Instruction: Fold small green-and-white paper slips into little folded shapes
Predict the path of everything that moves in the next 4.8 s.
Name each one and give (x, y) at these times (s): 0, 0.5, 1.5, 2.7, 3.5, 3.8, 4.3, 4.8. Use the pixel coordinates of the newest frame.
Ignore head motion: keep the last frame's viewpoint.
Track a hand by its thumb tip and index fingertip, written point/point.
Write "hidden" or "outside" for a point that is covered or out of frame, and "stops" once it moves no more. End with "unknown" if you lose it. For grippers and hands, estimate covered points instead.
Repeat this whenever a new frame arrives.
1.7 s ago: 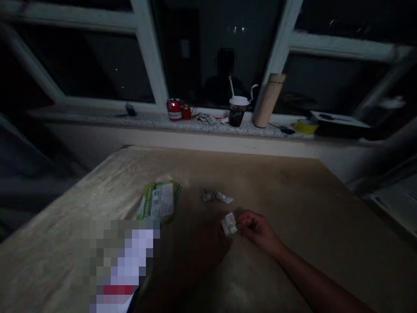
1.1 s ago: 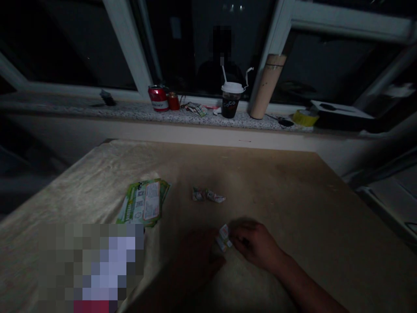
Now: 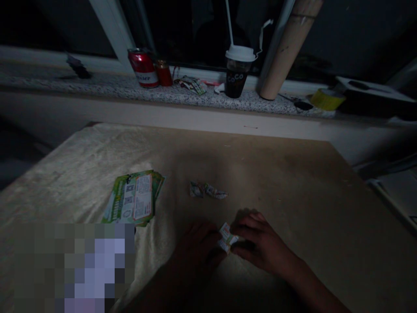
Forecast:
left hand: (220, 248)/(222, 240) (221, 252)/(222, 240) (220, 243)/(221, 239) (217, 242)/(220, 239) (218, 243)/(222, 241) (216, 241)/(221, 245) (215, 239)/(218, 240) (211, 234)/(215, 236)
right hand: (231, 250)/(228, 235) (229, 251)/(228, 238) (231, 252)/(230, 240) (234, 246)/(229, 247) (232, 247)/(229, 250) (233, 243)/(229, 242) (233, 238)/(230, 238) (233, 236)/(230, 233)

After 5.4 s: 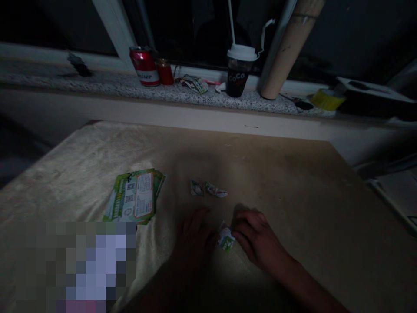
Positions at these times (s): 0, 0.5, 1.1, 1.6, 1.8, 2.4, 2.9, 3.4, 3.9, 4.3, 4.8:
small green-and-white folded paper slip: (226, 237) (226, 240) (225, 238) (221, 237) (221, 239) (221, 250) (231, 250) (227, 253) stops
left hand: (211, 232)/(213, 236) (213, 233)/(217, 237) (217, 241)/(225, 230) (220, 243)/(221, 218) (221, 244)/(224, 223) (221, 254)/(228, 226) (223, 250)/(230, 241) (210, 256)/(219, 260) (214, 246)/(216, 250) stops
right hand: (234, 232)/(232, 232) (229, 240)/(227, 235) (232, 242)/(227, 242) (232, 249)/(225, 245) (232, 255)/(225, 251) (232, 274)/(227, 278) (237, 267)/(231, 261) (237, 259)/(232, 257) (235, 248)/(235, 252) (235, 244)/(239, 253) (236, 242)/(241, 255)

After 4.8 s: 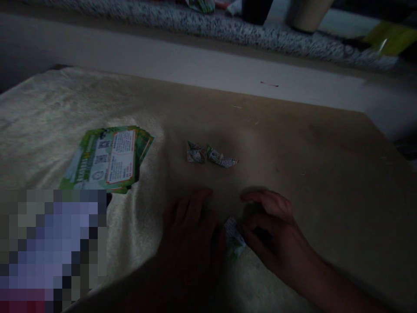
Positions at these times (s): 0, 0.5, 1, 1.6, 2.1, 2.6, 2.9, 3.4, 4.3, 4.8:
small green-and-white folded paper slip: (234, 238) (234, 238) (234, 241) (236, 240) (237, 238) (236, 238) (242, 242) (241, 231) (247, 247) (246, 246)
left hand: (216, 224)/(218, 228) (215, 223)/(216, 225) (214, 228)/(233, 217) (212, 229)/(233, 217) (220, 230)/(233, 220) (224, 229)/(241, 225) (233, 233)/(242, 232) (231, 241)/(238, 229) (236, 244)/(239, 263) (235, 245)/(231, 271)
right hand: (245, 222)/(252, 238) (245, 221)/(251, 237) (242, 226)/(251, 239) (251, 227)/(259, 239) (249, 233)/(249, 237) (246, 233)/(245, 239) (246, 235)/(244, 238) (250, 241)/(257, 241) (249, 243)/(257, 254) (248, 245)/(248, 261)

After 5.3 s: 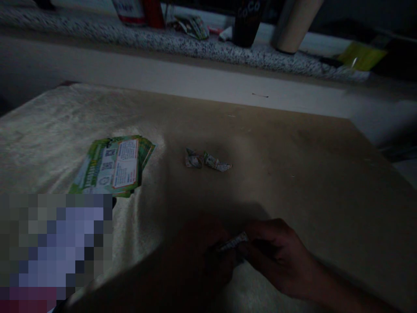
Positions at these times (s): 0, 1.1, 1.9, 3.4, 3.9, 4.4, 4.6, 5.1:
small green-and-white folded paper slip: (234, 243) (239, 243) (241, 262) (237, 242) (238, 236) (238, 228) stops
left hand: (227, 250)/(224, 262) (225, 239)/(222, 257) (226, 244)/(225, 253) unknown
right hand: (238, 248)/(244, 264) (242, 239)/(249, 256) (245, 247)/(239, 253) (250, 262)/(247, 241) (251, 247)/(247, 247) (249, 242)/(250, 237) (250, 242)/(256, 236) (249, 244)/(257, 250)

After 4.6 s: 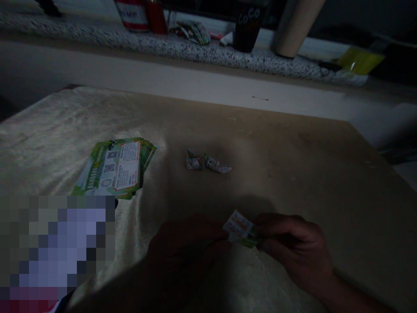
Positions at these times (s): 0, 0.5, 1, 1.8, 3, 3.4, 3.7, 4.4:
small green-and-white folded paper slip: (240, 230) (239, 231) (241, 237) (237, 247) (235, 247) (235, 241) (234, 244) (241, 244)
left hand: (223, 239)/(230, 241) (222, 243)/(229, 251) (222, 244)/(225, 259) (230, 242)/(233, 254) (233, 251)/(240, 262) (223, 247)/(226, 241) (227, 255)/(232, 244) (228, 252)/(231, 241)
right hand: (251, 244)/(257, 238) (250, 246)/(258, 253) (251, 240)/(268, 260) (242, 252)/(252, 252) (242, 251)/(236, 275) (246, 250)/(241, 253) (249, 251)/(254, 269) (240, 252)/(241, 265)

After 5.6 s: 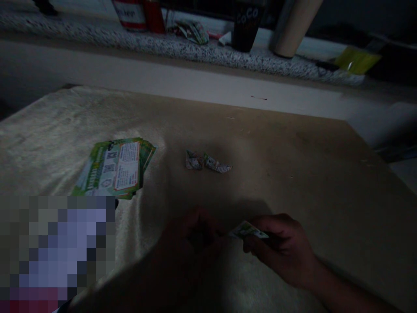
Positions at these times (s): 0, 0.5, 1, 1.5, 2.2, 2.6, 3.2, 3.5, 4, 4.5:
small green-and-white folded paper slip: (246, 230) (238, 227) (235, 226) (234, 233) (240, 246) (248, 264) (243, 269) (235, 253) (223, 237) (229, 233)
left hand: (225, 236)/(216, 241) (216, 233)/(203, 243) (218, 236)/(233, 214) (230, 248)/(240, 220) (228, 258)/(240, 231) (241, 266)/(242, 259) (241, 305)/(248, 248) (245, 274)/(252, 263) (227, 239)/(224, 255) (230, 230)/(233, 247)
right hand: (243, 240)/(244, 252) (244, 231)/(244, 243) (248, 229)/(244, 229) (242, 236)/(242, 230) (251, 242)/(245, 240) (250, 255)/(252, 254) (252, 269)/(259, 253) (244, 259)/(255, 251) (253, 243)/(240, 243) (249, 237)/(233, 235)

